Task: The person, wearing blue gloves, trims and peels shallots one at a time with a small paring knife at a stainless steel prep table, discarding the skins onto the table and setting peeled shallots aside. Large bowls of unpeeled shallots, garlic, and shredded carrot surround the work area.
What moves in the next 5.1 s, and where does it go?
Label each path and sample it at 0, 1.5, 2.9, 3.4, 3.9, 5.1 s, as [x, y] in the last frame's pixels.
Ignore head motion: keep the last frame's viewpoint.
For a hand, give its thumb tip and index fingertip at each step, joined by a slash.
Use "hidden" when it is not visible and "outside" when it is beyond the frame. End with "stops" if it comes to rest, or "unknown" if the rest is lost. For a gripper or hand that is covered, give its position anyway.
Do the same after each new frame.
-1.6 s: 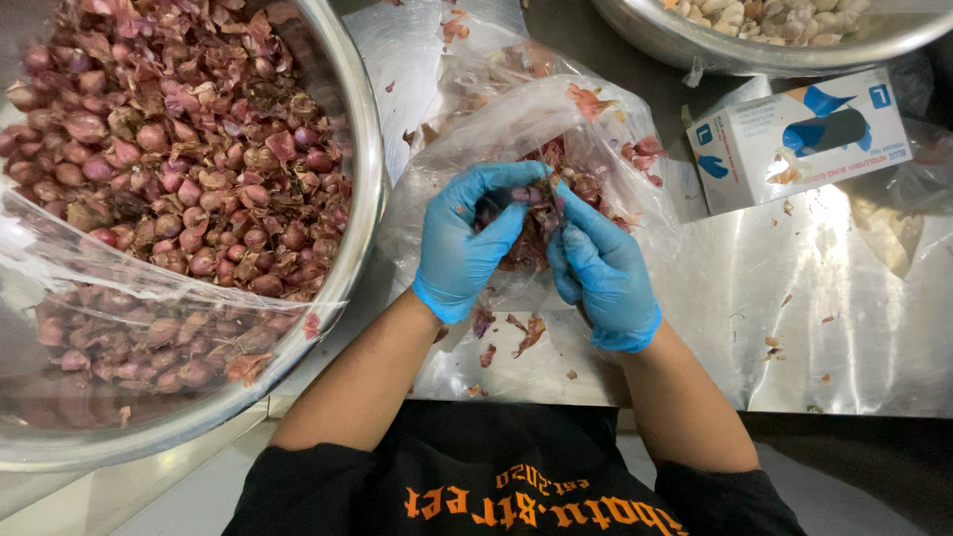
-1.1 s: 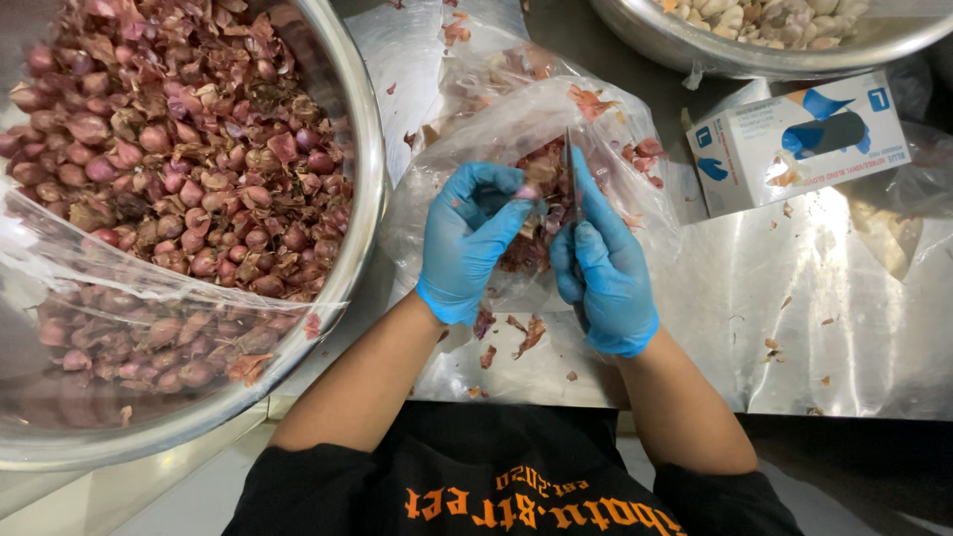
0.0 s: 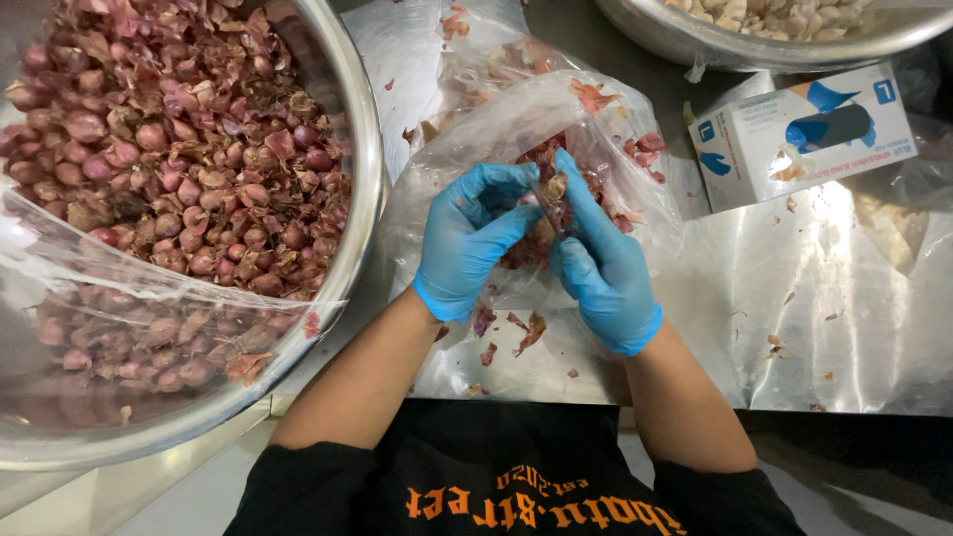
small paring knife: [552, 217] [553, 212] [576, 210] [607, 173] [598, 177] [616, 190]
small purple shallot: [530, 199] [533, 195] [547, 210] hidden hidden hidden
left hand: [528, 211]/[530, 184] [530, 213]/[529, 180] [545, 223]/[552, 183] unknown
right hand: [563, 248]/[567, 173] [559, 245]/[559, 171] [575, 241]/[577, 167] [602, 204]/[600, 147] [597, 208]/[585, 154] [608, 209]/[606, 147]

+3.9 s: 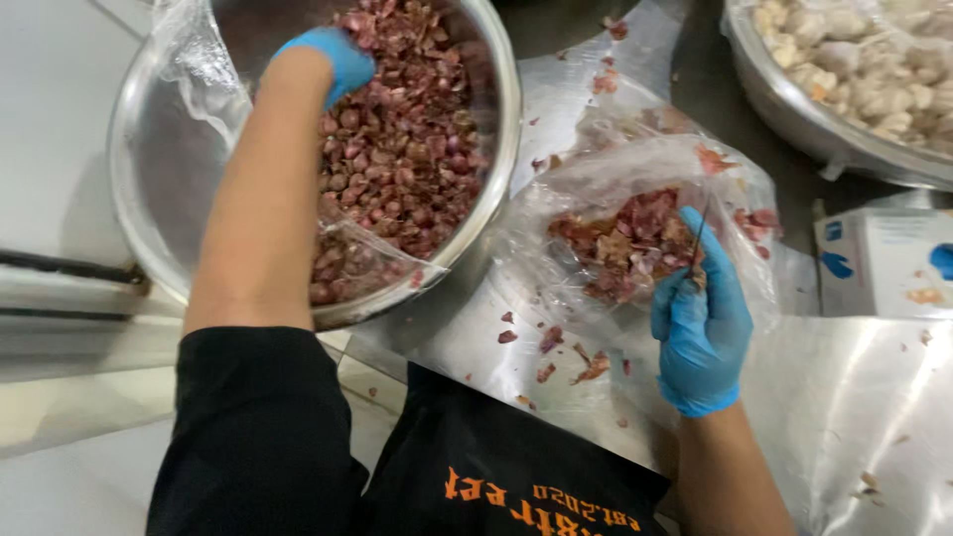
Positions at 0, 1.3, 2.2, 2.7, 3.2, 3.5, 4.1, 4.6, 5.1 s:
small paring knife: [697, 246] [713, 263] [622, 266] [639, 281] [668, 285] [719, 256] [686, 241] [696, 262] [629, 254]
round red shallot: hidden hidden [623, 259] [632, 270] [641, 282] [678, 272] [655, 263] [641, 267] [615, 253]
handful of unpeeled shallots: hidden hidden hidden hidden [604, 284] [558, 243] [598, 282] [596, 270] [581, 262]
right hand: [688, 274]/[691, 222] [698, 277]/[714, 220] [628, 288]/[652, 232] [640, 304]/[661, 260] [667, 303]/[662, 278] [715, 281]/[697, 261] [676, 277]/[674, 261] [707, 291]/[663, 263] [641, 288]/[664, 221]

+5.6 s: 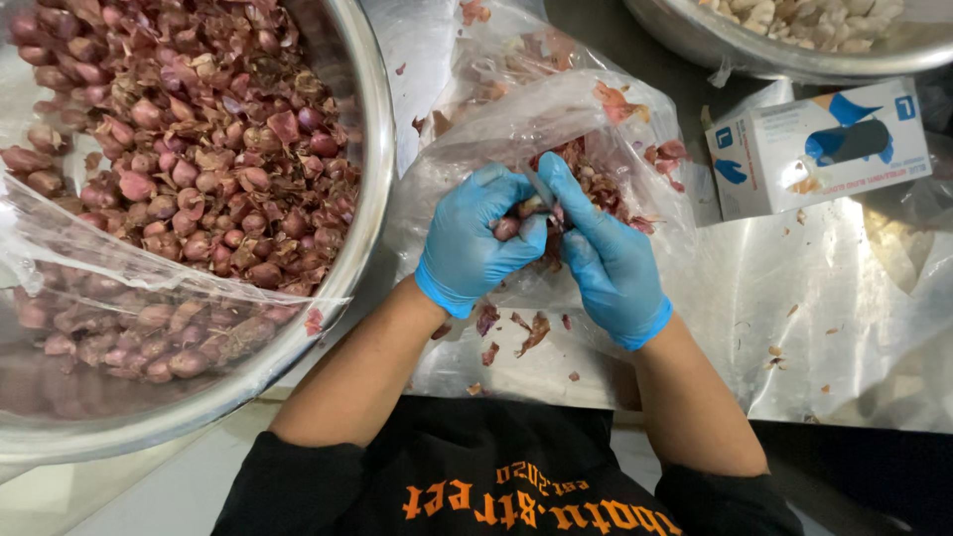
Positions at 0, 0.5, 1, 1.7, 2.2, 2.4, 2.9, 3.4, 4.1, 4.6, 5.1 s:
small paring knife: [545, 198] [559, 206] [558, 205] [562, 197] [581, 215] [536, 225] [556, 216] [526, 218] [551, 214] [520, 205] [579, 196]
round red shallot: [532, 207] [535, 201] [533, 206] [538, 189] [539, 206] [535, 201] [531, 203] [533, 201] [530, 205] [520, 214] [529, 196]
left hand: [539, 221]/[543, 197] [533, 215]/[538, 188] [529, 214]/[533, 193] [542, 212]/[545, 179] [545, 234]/[557, 192] [538, 228]/[547, 181] [532, 227]/[545, 188] [525, 231]/[549, 183] [528, 225]/[551, 190] [521, 233]/[528, 219] [534, 206]/[550, 169]
right hand: [565, 234]/[556, 168] [573, 240]/[555, 166] [581, 237]/[546, 188] [574, 236]/[555, 181] [589, 235]/[575, 166] [564, 252]/[557, 186] [559, 243]/[557, 182] [566, 250]/[560, 171] [567, 236]/[561, 164] [553, 249]/[540, 186] [576, 230]/[575, 164]

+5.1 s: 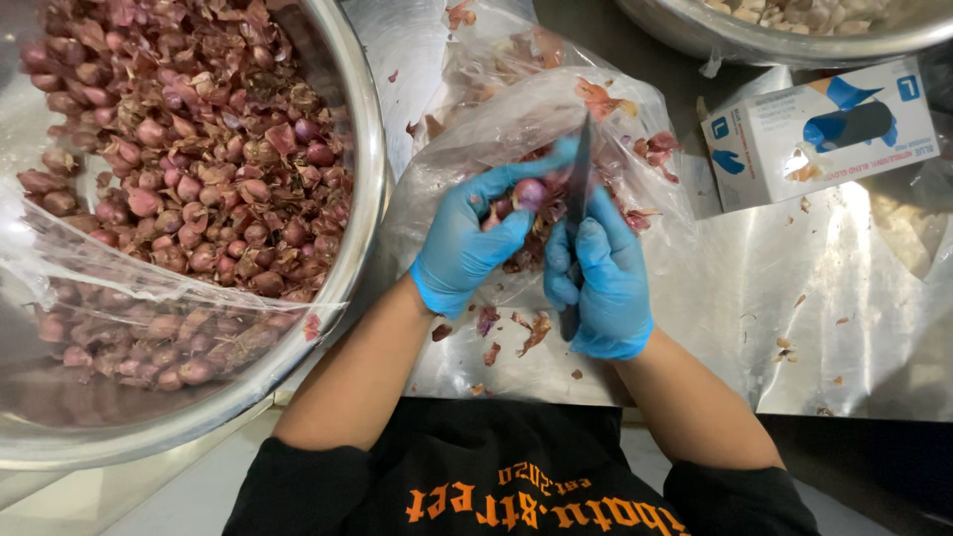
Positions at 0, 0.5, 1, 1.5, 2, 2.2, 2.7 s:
small paring knife: [578, 194] [529, 213] [556, 208] [531, 199] [534, 197] [552, 202] [547, 205]
left hand: [534, 205]/[549, 167] [520, 183]/[545, 164] [531, 207]/[544, 156] [530, 209]/[539, 181] [528, 211]/[532, 192] [528, 202]/[540, 177] [528, 217]/[527, 194]
right hand: [575, 227]/[573, 162] [548, 246]/[565, 165] [562, 242]/[555, 175] [556, 236]/[551, 170] [557, 236]/[546, 176] [559, 232]/[555, 166] [561, 241]/[548, 175]

